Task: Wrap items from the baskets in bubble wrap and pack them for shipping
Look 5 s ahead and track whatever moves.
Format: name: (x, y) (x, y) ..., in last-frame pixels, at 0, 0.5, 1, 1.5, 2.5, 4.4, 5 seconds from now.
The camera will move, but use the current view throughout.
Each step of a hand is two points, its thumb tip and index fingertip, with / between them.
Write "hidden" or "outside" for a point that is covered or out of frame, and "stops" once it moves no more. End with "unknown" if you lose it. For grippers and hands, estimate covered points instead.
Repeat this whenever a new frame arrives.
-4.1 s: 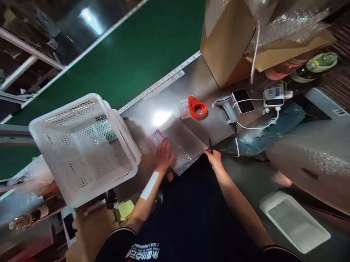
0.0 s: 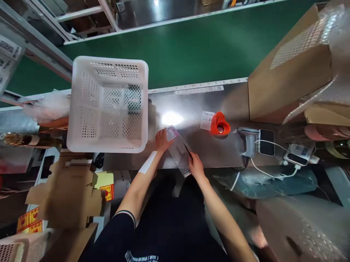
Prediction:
clear bubble wrap sheet: (180, 153) (178, 150) (180, 156) (180, 157) (180, 155) (187, 148) (207, 122)
slim black utility knife: (188, 151) (189, 152) (182, 139) (181, 139) (187, 148) hidden hidden
left hand: (172, 141)/(166, 129) (169, 134)/(169, 126) (177, 142)/(178, 133) (177, 142)/(178, 133) (177, 142)/(178, 133) (175, 132)/(174, 131) (190, 105)/(191, 102)
right hand: (191, 158)/(188, 153) (190, 157)/(188, 152) (185, 148)/(183, 140) (185, 148)/(183, 140) (193, 163)/(189, 152) unknown

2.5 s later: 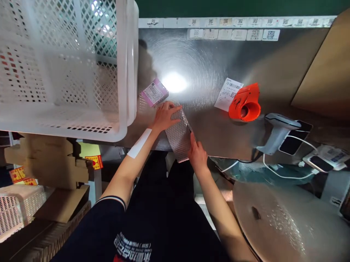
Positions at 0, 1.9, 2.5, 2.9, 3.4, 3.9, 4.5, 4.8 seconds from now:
clear bubble wrap sheet: (178, 136) (189, 129) (248, 106) (217, 154) (173, 164) (171, 157) (173, 127) (173, 135)
slim black utility knife: (189, 127) hidden hidden (254, 168) (209, 113) (192, 60) (232, 71) (232, 71)
left hand: (178, 119)/(181, 107) (178, 107)/(176, 104) (236, 56)/(245, 44) (192, 174)/(197, 171) (156, 198)/(162, 192) (170, 180)/(175, 172) (183, 145)/(184, 135) (184, 146)/(184, 137)

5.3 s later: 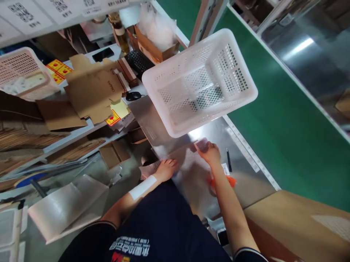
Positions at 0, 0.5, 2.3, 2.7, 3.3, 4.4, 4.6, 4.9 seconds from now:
small pink product box: (201, 145) (195, 147) (194, 147) (196, 148) (189, 151) (188, 154) (187, 154) (205, 147)
clear bubble wrap sheet: (172, 160) (170, 161) (180, 153) (186, 152) (170, 159) (161, 156) (162, 156) (177, 153)
left hand: (173, 170)/(179, 165) (173, 171)/(178, 166) (177, 166)/(178, 163) (188, 156)/(193, 151) unknown
right hand: (198, 151)/(206, 145) (192, 151)/(199, 146) (200, 150)/(198, 145) (203, 149)/(199, 146) (192, 152)/(193, 152) (186, 156)/(194, 151) (183, 156)/(194, 150) (202, 149)/(213, 145)

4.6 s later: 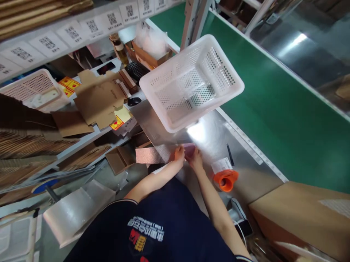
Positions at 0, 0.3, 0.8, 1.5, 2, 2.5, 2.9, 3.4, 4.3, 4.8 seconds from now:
small pink product box: (189, 151) (206, 143) (201, 145) (199, 142) (184, 151) (184, 149) (178, 153) (183, 155) (189, 159) (193, 179)
clear bubble wrap sheet: (164, 154) (179, 151) (181, 152) (180, 150) (176, 153) (173, 156) (176, 154) (183, 155) (189, 159) (193, 179)
orange tape dispenser: (225, 180) (225, 180) (225, 180) (225, 180) (225, 180) (225, 180) (225, 180) (225, 180) (230, 190) (223, 212)
left hand: (186, 148)/(187, 148) (179, 161)/(183, 153) (170, 165)/(177, 156) (173, 165)/(178, 158) (174, 165)/(179, 157) (166, 159)/(160, 162) (175, 156)/(171, 158) (184, 153)/(180, 152) (194, 159)/(190, 156) (195, 176)/(197, 171)
right hand: (184, 154)/(194, 147) (203, 145)/(213, 141) (194, 151)/(198, 143) (195, 148)/(204, 139) (179, 160)/(176, 152) (180, 155)/(190, 144) (176, 154)/(182, 147) (188, 155)/(190, 152) (228, 195)/(221, 193) (229, 232)/(231, 234)

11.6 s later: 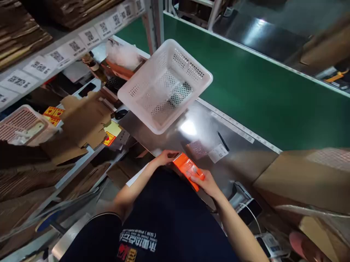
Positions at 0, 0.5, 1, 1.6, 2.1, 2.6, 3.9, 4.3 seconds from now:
orange tape dispenser: (189, 170) (191, 175) (187, 173) (191, 175) (189, 174) (191, 175) (200, 179) (228, 174)
small brown cardboard box: (176, 162) (176, 166) (174, 163) (175, 162) (177, 162) (173, 160) (174, 161) (186, 167)
left hand: (180, 161)/(181, 154) (178, 156)/(179, 163) (174, 156)/(173, 159) (172, 154)/(169, 160) (167, 158)/(177, 156) (175, 169)/(180, 157) (185, 176)/(186, 174) (188, 179)/(196, 174)
right hand: (192, 178)/(190, 177) (190, 183)/(191, 183) (187, 179)/(190, 181) (189, 182)/(196, 184) (189, 180)/(193, 183) (190, 181)/(192, 183) (196, 182)/(197, 181) (223, 174)/(226, 176)

